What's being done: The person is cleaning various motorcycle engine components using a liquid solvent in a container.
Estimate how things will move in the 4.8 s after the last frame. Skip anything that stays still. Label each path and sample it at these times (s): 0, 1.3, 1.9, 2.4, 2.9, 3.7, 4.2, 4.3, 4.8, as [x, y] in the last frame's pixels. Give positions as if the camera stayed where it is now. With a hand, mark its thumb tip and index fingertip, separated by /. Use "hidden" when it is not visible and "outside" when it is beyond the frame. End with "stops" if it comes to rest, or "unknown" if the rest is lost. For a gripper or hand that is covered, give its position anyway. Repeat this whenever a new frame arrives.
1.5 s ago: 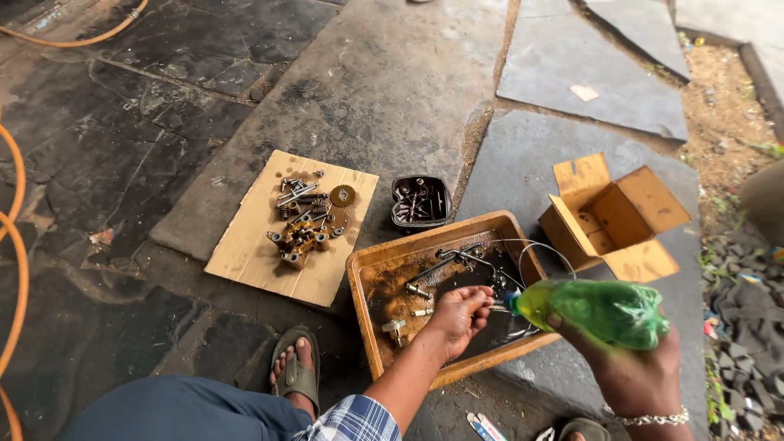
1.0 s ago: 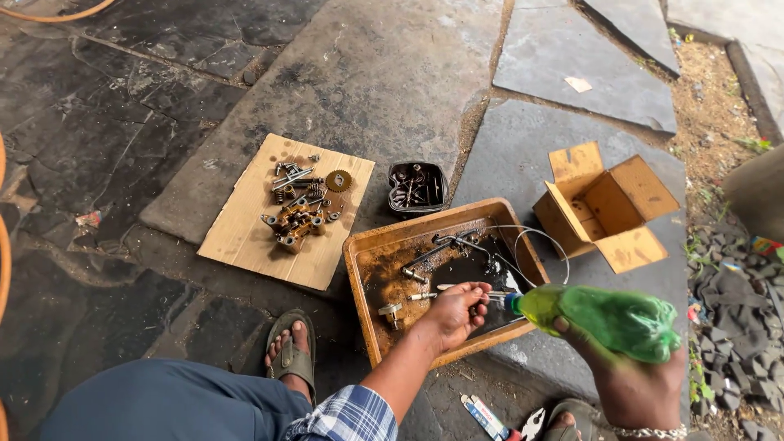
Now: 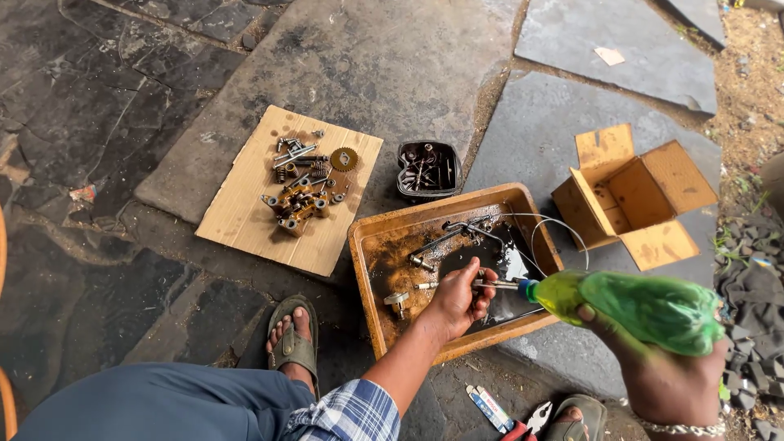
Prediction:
green plastic bottle with blue cap: [631, 310] [711, 295] [702, 284] [695, 275] [599, 297] [597, 311] [589, 302] [585, 301] [602, 283]
long steel bolt: [435, 243] hidden hidden hidden [476, 271] [471, 277] [471, 270] [468, 271] [474, 279]
left hand: [477, 261]/[492, 278] [474, 245]/[471, 248] [477, 261]/[482, 258] [485, 265]/[482, 259] [477, 257]/[475, 278] [471, 263]/[476, 274] [466, 254]/[476, 270] [466, 255]/[471, 272] [472, 258]/[476, 262]
right hand: [586, 314]/[605, 292] [748, 306]/[707, 290] unknown

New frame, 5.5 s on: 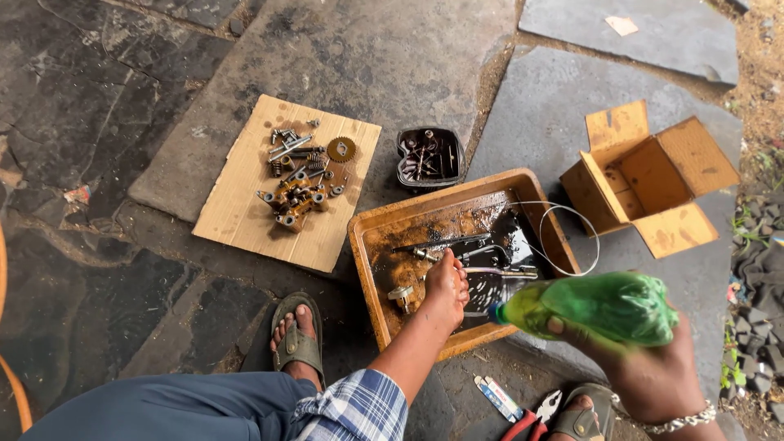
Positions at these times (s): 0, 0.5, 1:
green plastic bottle with blue cap: [592, 309] [593, 313] [572, 324]
right hand: [558, 329]/[572, 296] [559, 334]/[577, 297] [542, 351]/[561, 310]

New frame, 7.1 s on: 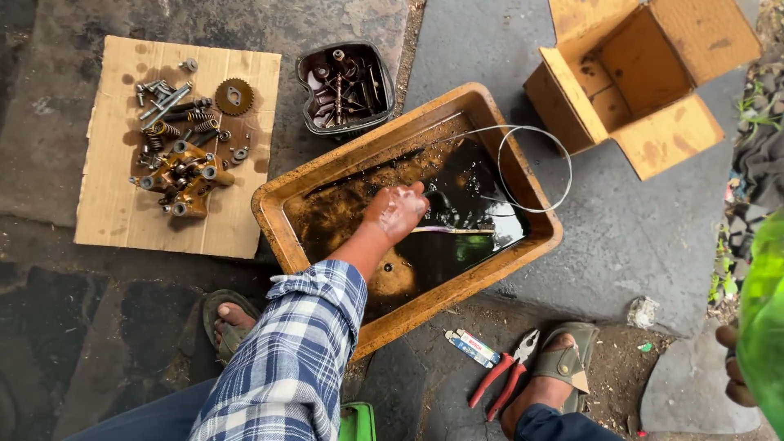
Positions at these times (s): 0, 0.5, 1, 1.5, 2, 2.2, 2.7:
green plastic bottle with blue cap: hidden hidden [749, 273] [591, 299] [594, 346] [583, 331] [592, 313]
left hand: [395, 190]/[403, 188] [428, 236]/[427, 254] [395, 253]/[394, 253] [443, 217]/[461, 212] [437, 213]/[451, 226] [447, 223]/[464, 227] [421, 210]/[435, 215]

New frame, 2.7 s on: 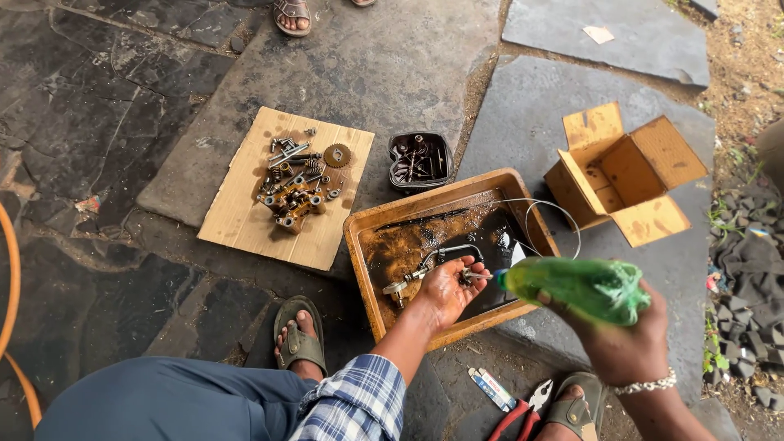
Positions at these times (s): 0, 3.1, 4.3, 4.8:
green plastic bottle with blue cap: [576, 287] [667, 295] [653, 287] [673, 288]
spark plug: [415, 276] [415, 276] [415, 276] [450, 276]
left hand: [462, 258]/[472, 262] [374, 182]/[374, 178] [406, 308]/[408, 300] [438, 285]/[441, 269]
right hand: [550, 302]/[571, 274] [686, 320]/[671, 330] [677, 281]/[658, 281] [701, 275]/[667, 269]

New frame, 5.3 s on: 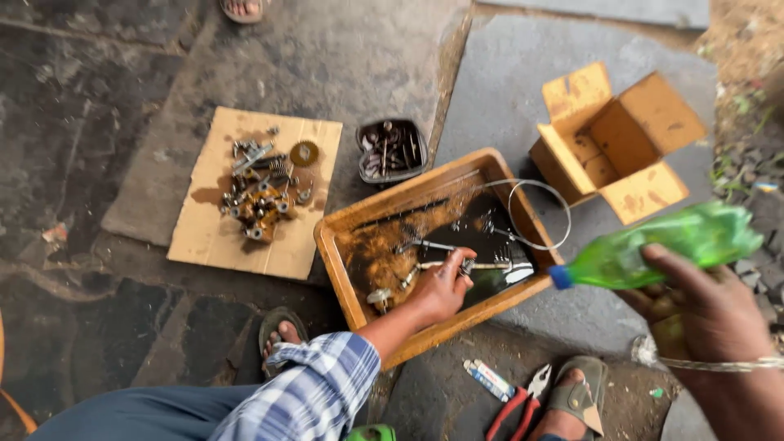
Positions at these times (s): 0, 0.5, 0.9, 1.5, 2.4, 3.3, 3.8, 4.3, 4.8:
green plastic bottle with blue cap: [662, 249] [619, 267] [609, 266] [609, 266] [617, 265] [611, 272] [612, 271] [600, 277] [609, 274]
spark plug: [466, 266] [479, 270] [477, 271] [494, 268] [485, 268] [481, 271] [483, 270] [468, 270] [476, 282]
left hand: [463, 281]/[464, 261] [483, 282]/[489, 268] [481, 281]/[487, 269] [484, 265]/[485, 294] [498, 268]/[497, 268] [493, 283]/[503, 273] [494, 283]/[503, 274] [469, 250]/[491, 264] [486, 266]/[498, 273]
right hand: [657, 253]/[654, 239] [584, 281]/[607, 253] [571, 279]/[590, 253] [572, 281]/[592, 254] [584, 281]/[611, 254] [576, 286]/[597, 259] [577, 286]/[597, 259] [566, 292]/[584, 262] [572, 287]/[590, 261]

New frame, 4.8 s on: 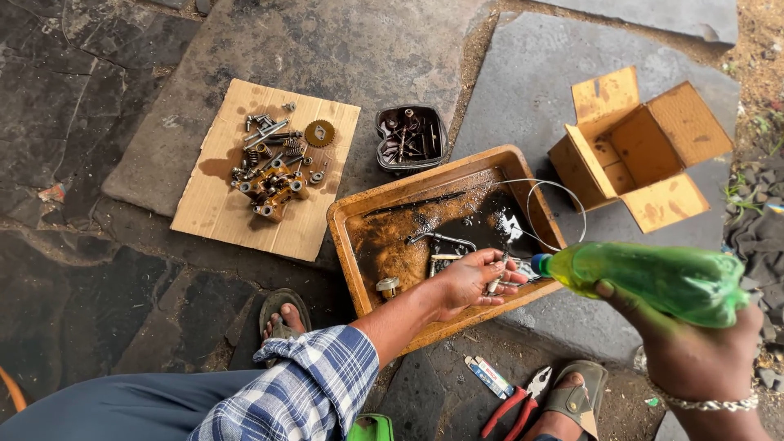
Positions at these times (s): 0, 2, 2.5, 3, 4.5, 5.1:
green plastic bottle with blue cap: [646, 279] hidden hidden [741, 281] [642, 317] [633, 310]
spark plug: [497, 277] [233, 163] stops
left hand: [502, 261]/[514, 269] [262, 143]/[250, 140] [432, 244]/[435, 236] [471, 241]/[476, 221] [515, 295]/[503, 271] [516, 295]/[495, 273]

